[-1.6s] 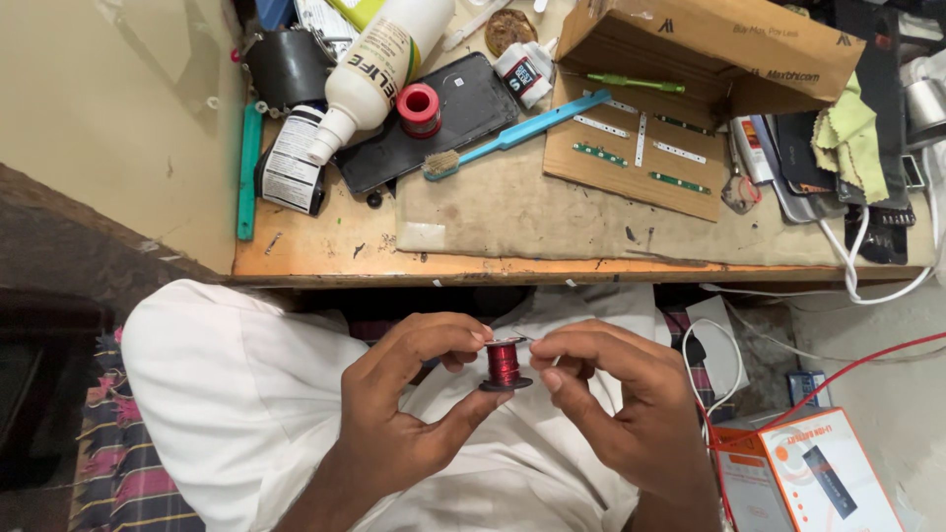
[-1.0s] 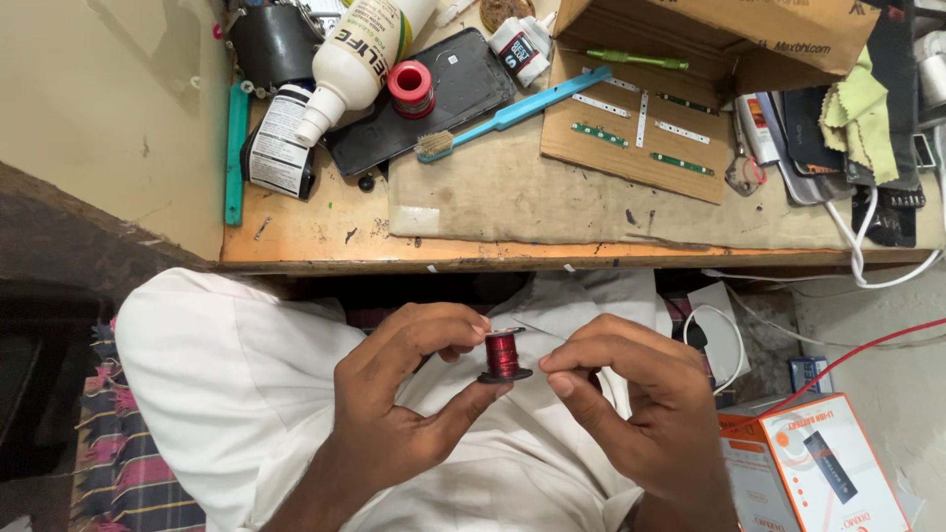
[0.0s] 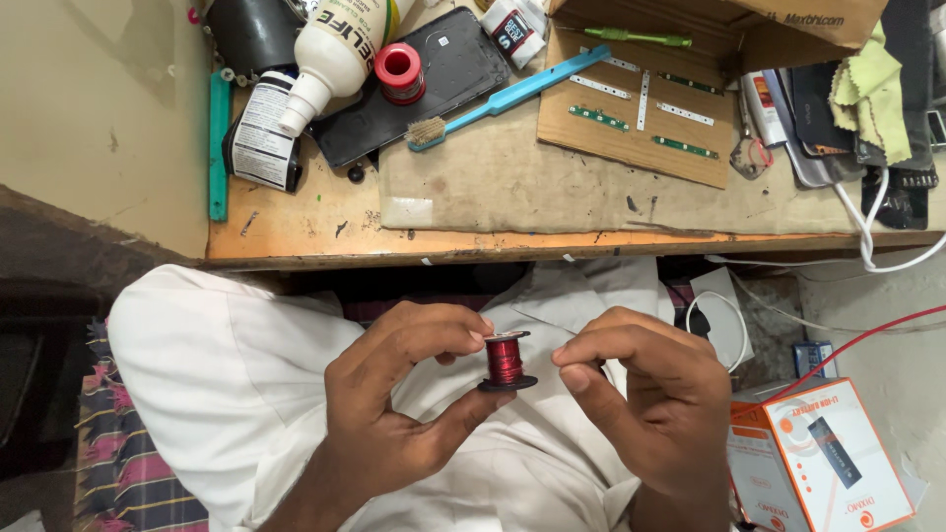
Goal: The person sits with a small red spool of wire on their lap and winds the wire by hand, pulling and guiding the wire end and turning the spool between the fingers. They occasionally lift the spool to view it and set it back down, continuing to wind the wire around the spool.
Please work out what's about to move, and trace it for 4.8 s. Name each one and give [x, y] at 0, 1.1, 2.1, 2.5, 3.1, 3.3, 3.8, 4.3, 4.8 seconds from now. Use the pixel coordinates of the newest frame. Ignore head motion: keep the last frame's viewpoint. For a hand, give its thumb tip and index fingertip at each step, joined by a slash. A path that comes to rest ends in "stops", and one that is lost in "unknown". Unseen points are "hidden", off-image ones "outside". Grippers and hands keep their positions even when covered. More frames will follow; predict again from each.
small spool of red wire: [506, 361] [504, 361] [522, 382] [523, 423] [514, 432] [512, 419] [512, 403] [513, 414] [521, 417]
left hand: [509, 394]/[474, 342] [509, 392]/[477, 340] [500, 402]/[494, 367] [485, 408]/[513, 378] [476, 421]/[540, 400] [479, 416]/[531, 377] [491, 427]/[516, 356] [482, 443]/[514, 368] [494, 446]/[528, 375]
right hand: [567, 366]/[566, 357] [581, 357]/[579, 348] [568, 359]/[573, 345] [552, 341]/[559, 326] [536, 313]/[540, 288] [592, 311]/[623, 257] [570, 450]/[579, 424] [556, 408]/[582, 376] [543, 446]/[556, 415]

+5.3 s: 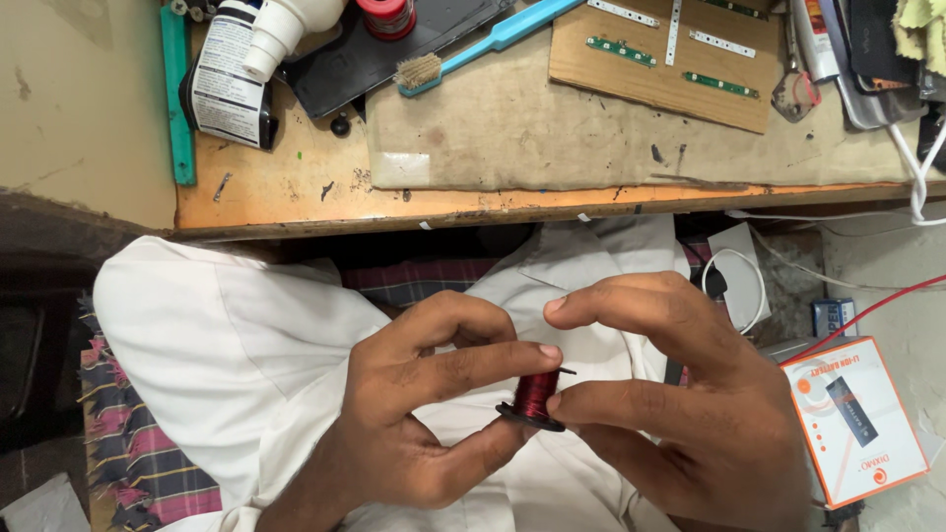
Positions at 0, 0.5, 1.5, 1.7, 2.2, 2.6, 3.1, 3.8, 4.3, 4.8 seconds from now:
small spool of red wire: [535, 393] [538, 387] [539, 376] [535, 374] [528, 344] [529, 314] [528, 306] [528, 298] stops
left hand: [512, 427]/[542, 349] [515, 418]/[547, 345] [535, 403]/[536, 334] [535, 403]/[530, 331] [528, 378]/[503, 303] [540, 350]/[534, 275] [542, 329]/[540, 293] [521, 311]/[524, 298] [526, 310]/[529, 300] [529, 312]/[531, 305]
right hand: [560, 432]/[566, 404] [562, 424]/[569, 401] [577, 396]/[594, 383] [584, 395]/[602, 382] [577, 354]/[589, 342] [562, 326]/[570, 314] [555, 319]/[565, 300] [554, 316]/[557, 301] [544, 320]/[545, 300] [548, 315]/[551, 309]

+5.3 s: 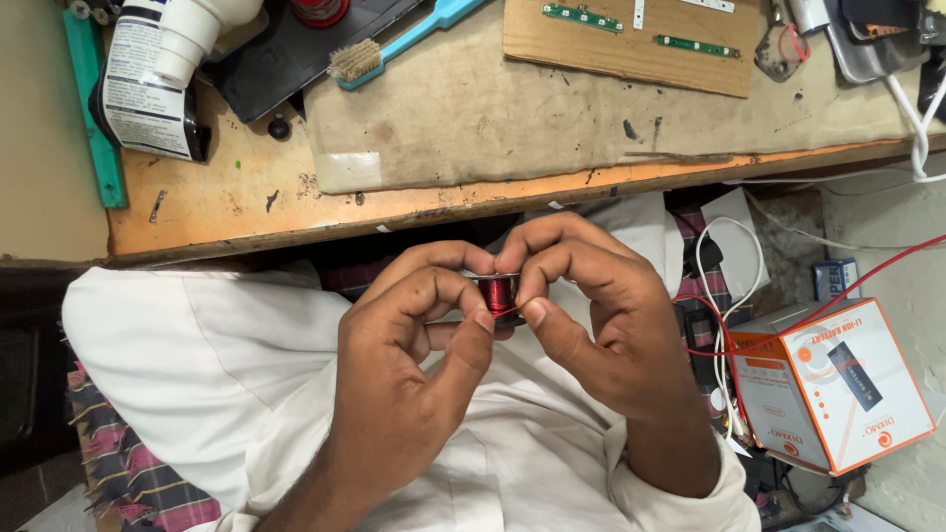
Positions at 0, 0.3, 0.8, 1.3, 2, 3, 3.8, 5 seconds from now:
left hand: [488, 316]/[492, 316] [507, 323]/[499, 316] [503, 316]/[499, 316] [490, 316]/[491, 317] [481, 314]/[481, 314] [501, 327]/[503, 312] [496, 324]/[496, 318] [482, 315]/[485, 303]
right hand: [524, 311]/[530, 307] [520, 310]/[529, 307] [525, 307]/[529, 304] [528, 300]/[530, 293] [530, 317]/[527, 298] [519, 317]/[525, 304] [522, 333]/[535, 301] [522, 291]/[542, 272]

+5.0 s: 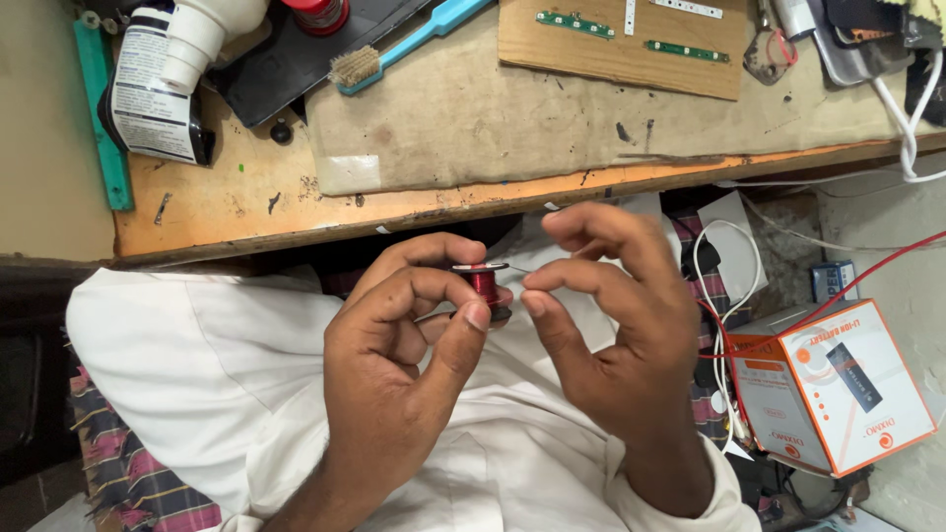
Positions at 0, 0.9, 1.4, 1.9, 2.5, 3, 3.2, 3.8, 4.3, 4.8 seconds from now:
left hand: [479, 312]/[482, 301] [491, 321]/[490, 307] [490, 326]/[490, 315] [477, 323]/[480, 308] [469, 317]/[475, 309] [477, 314]/[483, 299] [484, 323]/[490, 297] [496, 325]/[486, 291] [497, 319]/[492, 298] [489, 316]/[486, 299]
right hand: [519, 289]/[537, 271] [515, 313]/[533, 288] [526, 307]/[535, 280] [524, 313]/[519, 290] [525, 308]/[525, 291] [521, 320]/[512, 313] [519, 322]/[511, 315] [518, 312]/[510, 309] [514, 310]/[507, 307] [513, 312]/[501, 305]

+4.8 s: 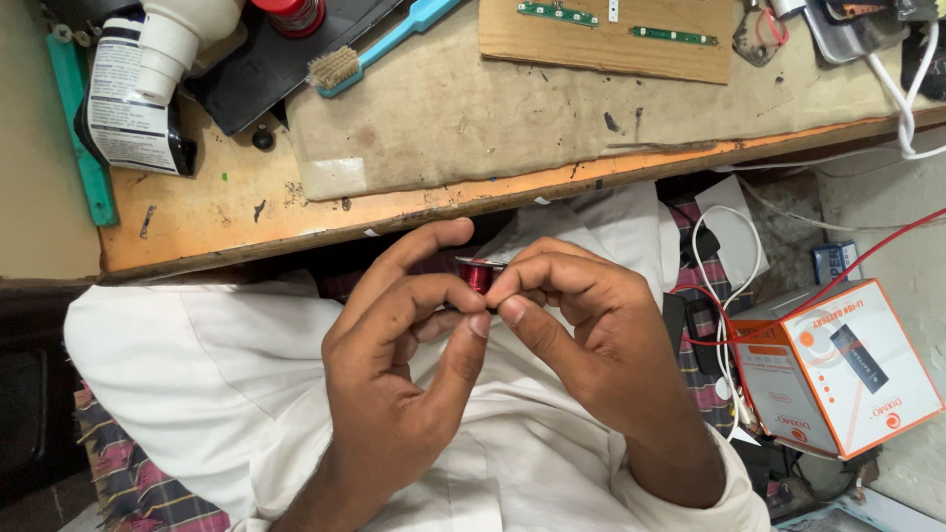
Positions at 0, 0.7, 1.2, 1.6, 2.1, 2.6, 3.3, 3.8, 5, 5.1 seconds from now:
small spool of red wire: [477, 279] [476, 283] [471, 278] [461, 284] [482, 272] [489, 276] [481, 298] [491, 289] [567, 217] [574, 221]
left hand: [482, 315]/[478, 298] [443, 310]/[446, 296] [422, 291]/[421, 278] [429, 291]/[432, 277] [430, 308]/[429, 298] [400, 321]/[374, 293] [391, 356]/[351, 260] [413, 378]/[396, 305] [411, 375]/[401, 347] [411, 373]/[402, 348]
right hand: [506, 310]/[495, 303] [509, 304]/[498, 294] [507, 297]/[497, 288] [478, 321]/[483, 292] [499, 307]/[508, 288] [501, 315]/[511, 299] [491, 337]/[509, 321] [505, 323]/[513, 307] [603, 243]/[574, 168] [605, 249]/[581, 175]

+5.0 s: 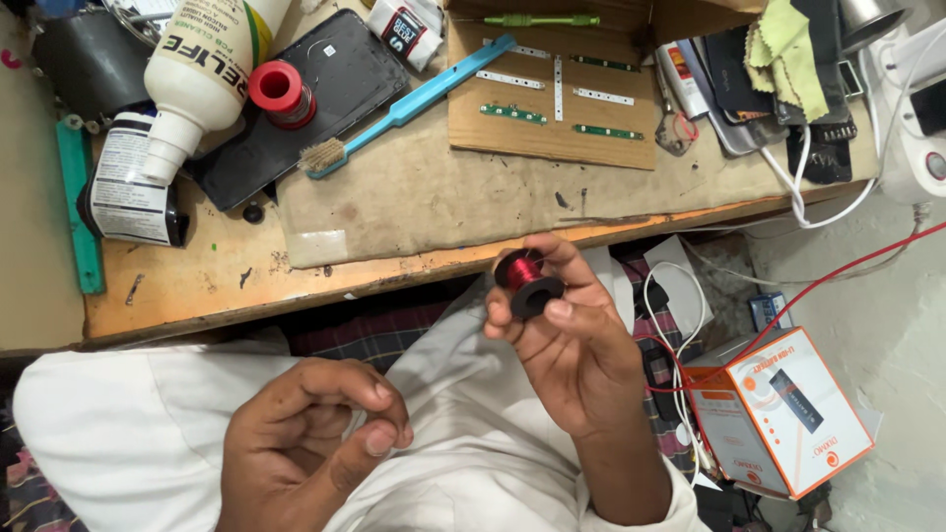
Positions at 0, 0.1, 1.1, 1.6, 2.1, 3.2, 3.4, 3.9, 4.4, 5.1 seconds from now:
small spool of red wire: [526, 281] [533, 285] [526, 288] [526, 289] [555, 264] [577, 282] [597, 298] [586, 320] [583, 323] [577, 334]
left hand: [385, 432]/[377, 404] [385, 430]/[377, 405] [325, 418]/[312, 397] [317, 413]/[304, 392] [297, 437]/[278, 411] [407, 462]/[419, 425] [382, 437]/[387, 415] [369, 381]/[377, 357] [361, 364]/[348, 332] [563, 393]/[555, 369]
right hand: [558, 304]/[532, 238] [560, 310]/[537, 245] [523, 316]/[521, 250] [533, 313]/[527, 279] [571, 283]/[565, 214] [600, 297]/[589, 234] [622, 312]/[603, 252] [622, 338]/[590, 280] [633, 339]/[583, 273] [614, 353]/[580, 283]

